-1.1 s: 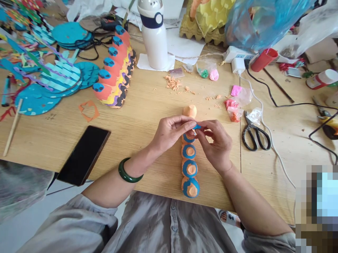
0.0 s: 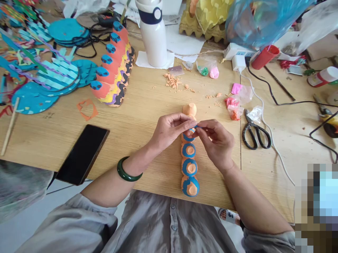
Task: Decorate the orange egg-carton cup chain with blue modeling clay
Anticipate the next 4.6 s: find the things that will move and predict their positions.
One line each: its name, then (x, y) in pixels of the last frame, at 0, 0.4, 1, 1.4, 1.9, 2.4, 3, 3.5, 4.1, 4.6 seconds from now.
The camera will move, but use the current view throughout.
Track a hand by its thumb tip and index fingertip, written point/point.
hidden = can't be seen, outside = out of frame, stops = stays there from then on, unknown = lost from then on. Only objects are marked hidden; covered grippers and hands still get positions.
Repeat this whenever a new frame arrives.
orange egg-carton cup chain: (189, 150) (189, 150) (189, 150) (189, 150) (190, 150) (187, 155) (189, 160) (187, 161) (192, 153) (189, 152)
blue clay lump: (195, 126) (192, 121) (185, 112) (176, 116) hidden hidden hidden (182, 126) (178, 121) hidden
left hand: (199, 122)/(195, 124) (199, 124)/(195, 121) (187, 110)/(187, 107) (181, 111)/(181, 115) (180, 121)/(186, 118) (190, 122)/(191, 119) (196, 125)/(196, 120) (199, 131)/(196, 120) (197, 123)/(197, 118) (195, 122)/(195, 120)
right hand: (196, 130)/(197, 126) (196, 128)/(197, 126) (204, 118)/(203, 116) (202, 120)/(201, 118) (202, 119)/(200, 119) (205, 122)/(203, 120) (198, 128)/(193, 127) (197, 129)/(192, 127) (197, 124)/(191, 116) (192, 130)/(194, 115)

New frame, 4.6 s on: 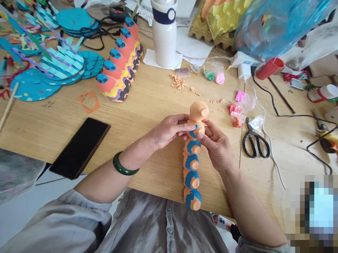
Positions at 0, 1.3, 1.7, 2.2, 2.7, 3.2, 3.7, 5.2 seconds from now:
orange egg-carton cup chain: (193, 156) (198, 156) (196, 157) (195, 160) (193, 158) (194, 160) (199, 161) (196, 159)
left hand: (200, 126)/(199, 124) (197, 130)/(195, 131) (198, 130)/(193, 133) (199, 131)/(194, 132) (200, 126)/(192, 132) (200, 131)/(194, 131) (203, 137)/(199, 130) (202, 134)/(197, 132)
right hand: (196, 134)/(198, 118) (197, 134)/(200, 118) (191, 139)/(200, 118) (185, 141)/(195, 121) (195, 133)/(195, 121) (199, 128)/(191, 128) (204, 127)/(193, 126) (200, 131)/(193, 125)

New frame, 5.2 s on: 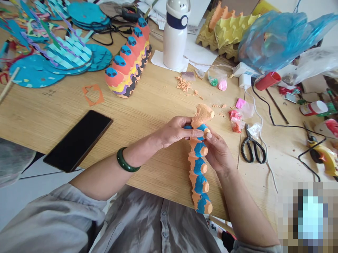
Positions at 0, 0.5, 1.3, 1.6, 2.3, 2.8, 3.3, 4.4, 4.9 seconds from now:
orange egg-carton cup chain: (199, 159) (202, 159) (201, 159) (204, 161) (200, 157) (192, 153) stops
blue clay lump: (187, 127) hidden hidden (189, 128) (187, 127) (182, 124) (183, 116) (205, 129) (205, 128)
left hand: (207, 134)/(201, 133) (207, 132)/(199, 133) (207, 128)/(200, 132) (208, 136)/(203, 131) (206, 136)/(203, 124) (201, 132)/(198, 124) (187, 110)/(197, 106) (209, 128)/(206, 124) (209, 125)/(205, 126)
right hand: (205, 131)/(197, 126) (207, 132)/(201, 125) (206, 130)/(199, 125) (207, 129)/(198, 126) (210, 126)/(203, 123) (206, 127)/(205, 125) (206, 129)/(203, 127) (205, 133)/(207, 130) (205, 133)/(208, 131)

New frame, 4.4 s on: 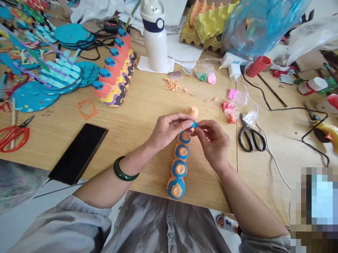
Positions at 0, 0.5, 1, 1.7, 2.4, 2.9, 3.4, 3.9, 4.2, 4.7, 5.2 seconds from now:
orange egg-carton cup chain: (182, 152) (182, 152) (182, 152) (182, 152) (182, 152) (188, 151) (187, 152) (187, 151) (186, 152) (190, 152) (191, 153)
blue clay lump: (194, 125) (194, 124) (195, 126) (190, 127) (181, 127) (175, 127) (175, 128) (175, 128) (175, 130) (178, 128) (178, 125)
small blue clay piece: hidden hidden hidden hidden (204, 120) (200, 122) (194, 124) (191, 123) hidden hidden hidden
left hand: (196, 123)/(195, 120) (196, 120)/(195, 122) (197, 121)/(193, 124) (194, 120)/(189, 123) (179, 116)/(181, 114) (190, 113)/(180, 126) (190, 117)/(179, 127) (189, 116)/(181, 128) (190, 121)/(183, 128) (191, 116)/(184, 128) (195, 126)/(190, 130)
right hand: (195, 129)/(196, 125) (195, 129)/(198, 126) (194, 129)/(195, 126) (192, 129)/(195, 130) (203, 122)/(203, 121) (200, 127)/(198, 122) (200, 129)/(193, 123) (198, 133)/(188, 121) (201, 130)/(192, 121) (193, 125)/(189, 130) (193, 125)/(190, 132)

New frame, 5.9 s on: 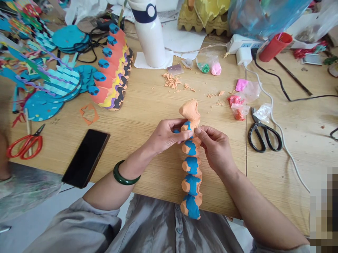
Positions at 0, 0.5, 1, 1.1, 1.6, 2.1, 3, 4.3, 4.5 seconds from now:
orange egg-carton cup chain: (192, 160) (191, 160) (191, 161) (192, 162) (191, 159) (180, 152) (190, 162) (194, 162) (189, 160)
left hand: (195, 135)/(193, 130) (195, 137)/(194, 128) (197, 136)/(196, 126) (197, 135)/(197, 127) (196, 135)/(197, 123) (198, 128)/(198, 125) (195, 127)/(196, 116) (195, 129)/(198, 109) (194, 126)/(196, 108)
right hand: (194, 127)/(192, 134) (197, 126)/(195, 132) (198, 125)/(196, 133) (199, 124)/(196, 131) (200, 123)/(199, 132) (195, 129)/(191, 134) (201, 122)/(199, 127) (207, 119)/(201, 127) (206, 122)/(199, 126)

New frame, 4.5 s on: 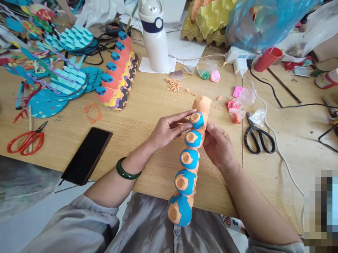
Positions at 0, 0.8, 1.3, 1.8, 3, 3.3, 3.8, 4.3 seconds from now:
orange egg-carton cup chain: (190, 159) (181, 164) (180, 153) (177, 148) (174, 149) (178, 153) (179, 153) (179, 155)
left hand: (195, 126)/(197, 110) (196, 133)/(195, 124) (196, 132)/(195, 119) (196, 130)/(195, 120) (187, 116)/(189, 123) (195, 125)/(193, 121) (196, 127)/(193, 124) (195, 123)/(190, 127)
right hand: (206, 122)/(200, 127) (196, 129)/(192, 139) (198, 130)/(190, 132) (193, 135)/(185, 135) (191, 134)/(185, 138) (201, 123)/(192, 133) (197, 129)/(191, 133) (196, 128)/(190, 133)

